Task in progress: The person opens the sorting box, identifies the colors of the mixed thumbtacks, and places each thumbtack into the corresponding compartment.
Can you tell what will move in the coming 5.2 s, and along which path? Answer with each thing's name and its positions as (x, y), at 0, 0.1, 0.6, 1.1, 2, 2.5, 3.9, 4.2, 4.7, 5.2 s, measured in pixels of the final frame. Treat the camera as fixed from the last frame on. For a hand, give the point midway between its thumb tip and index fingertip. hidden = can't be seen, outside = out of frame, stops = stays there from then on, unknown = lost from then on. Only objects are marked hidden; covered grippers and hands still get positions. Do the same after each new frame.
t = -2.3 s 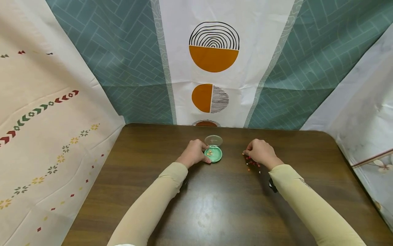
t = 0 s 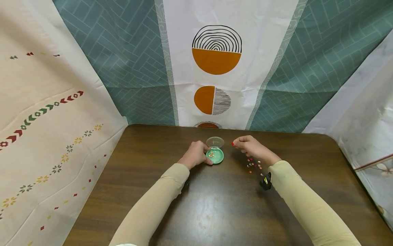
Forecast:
orange thumbtack: (233, 144) (232, 143) (221, 144) (215, 148) (211, 151) stops
pink thumbtack: (251, 159) (251, 159) (251, 159) (251, 159) (251, 159) (251, 159) (251, 159) (251, 159) (251, 159) (246, 150)
right hand: (232, 145) (230, 144) (220, 144) (214, 149) (210, 152) (224, 145) (251, 158) (251, 159) (251, 159) (245, 151)

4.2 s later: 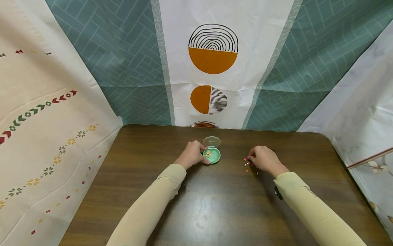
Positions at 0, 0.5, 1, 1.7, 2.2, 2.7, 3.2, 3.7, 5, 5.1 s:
pink thumbtack: (248, 159) (248, 158) (242, 150) (218, 148) (214, 152) stops
right hand: (247, 159) (248, 159) (241, 150) (217, 148) (212, 152) (214, 152) (235, 145) (248, 158) (251, 167) (251, 167)

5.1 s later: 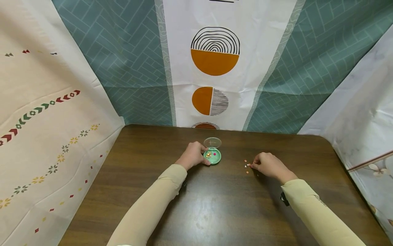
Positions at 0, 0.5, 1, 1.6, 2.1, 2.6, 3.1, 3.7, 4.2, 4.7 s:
pink thumbtack: (251, 165) (249, 162) (236, 154) (221, 151) (216, 155) stops
right hand: (252, 168) (250, 162) (235, 154) (220, 151) (216, 155) (216, 156) (230, 149) (247, 161) stops

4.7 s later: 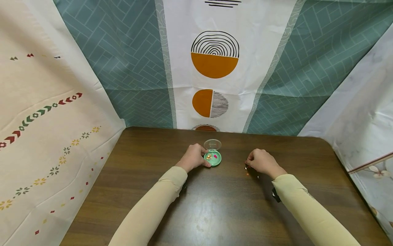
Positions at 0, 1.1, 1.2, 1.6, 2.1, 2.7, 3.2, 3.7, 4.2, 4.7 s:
pink thumbtack: (246, 163) (238, 151) (236, 150) (225, 150) (219, 151) (216, 154) stops
right hand: (246, 165) (237, 151) (234, 151) (223, 151) (217, 153) (215, 154) (214, 153) (224, 149) (251, 156) (257, 168)

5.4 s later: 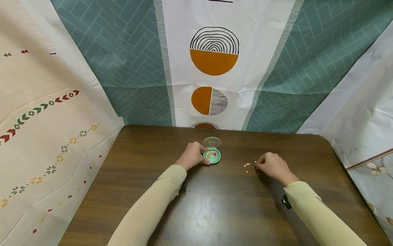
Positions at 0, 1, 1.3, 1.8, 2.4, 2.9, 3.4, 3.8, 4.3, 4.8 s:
pink thumbtack: (256, 165) (249, 152) (240, 149) (225, 146) (218, 149) (216, 149) (216, 150) stops
right hand: (256, 167) (247, 153) (238, 149) (224, 147) (217, 149) (215, 150) (215, 150) (219, 148) (244, 145) (257, 164)

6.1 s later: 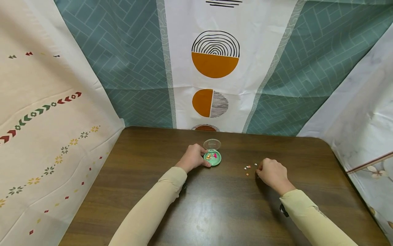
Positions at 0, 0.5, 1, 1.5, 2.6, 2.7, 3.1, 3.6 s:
pink thumbtack: (257, 170) (256, 170) (256, 170) (253, 168) (222, 148) (219, 149) (218, 150) (216, 151)
right hand: (256, 173) (256, 172) (259, 173) (257, 171) (222, 149) (220, 149) (219, 152) (218, 152)

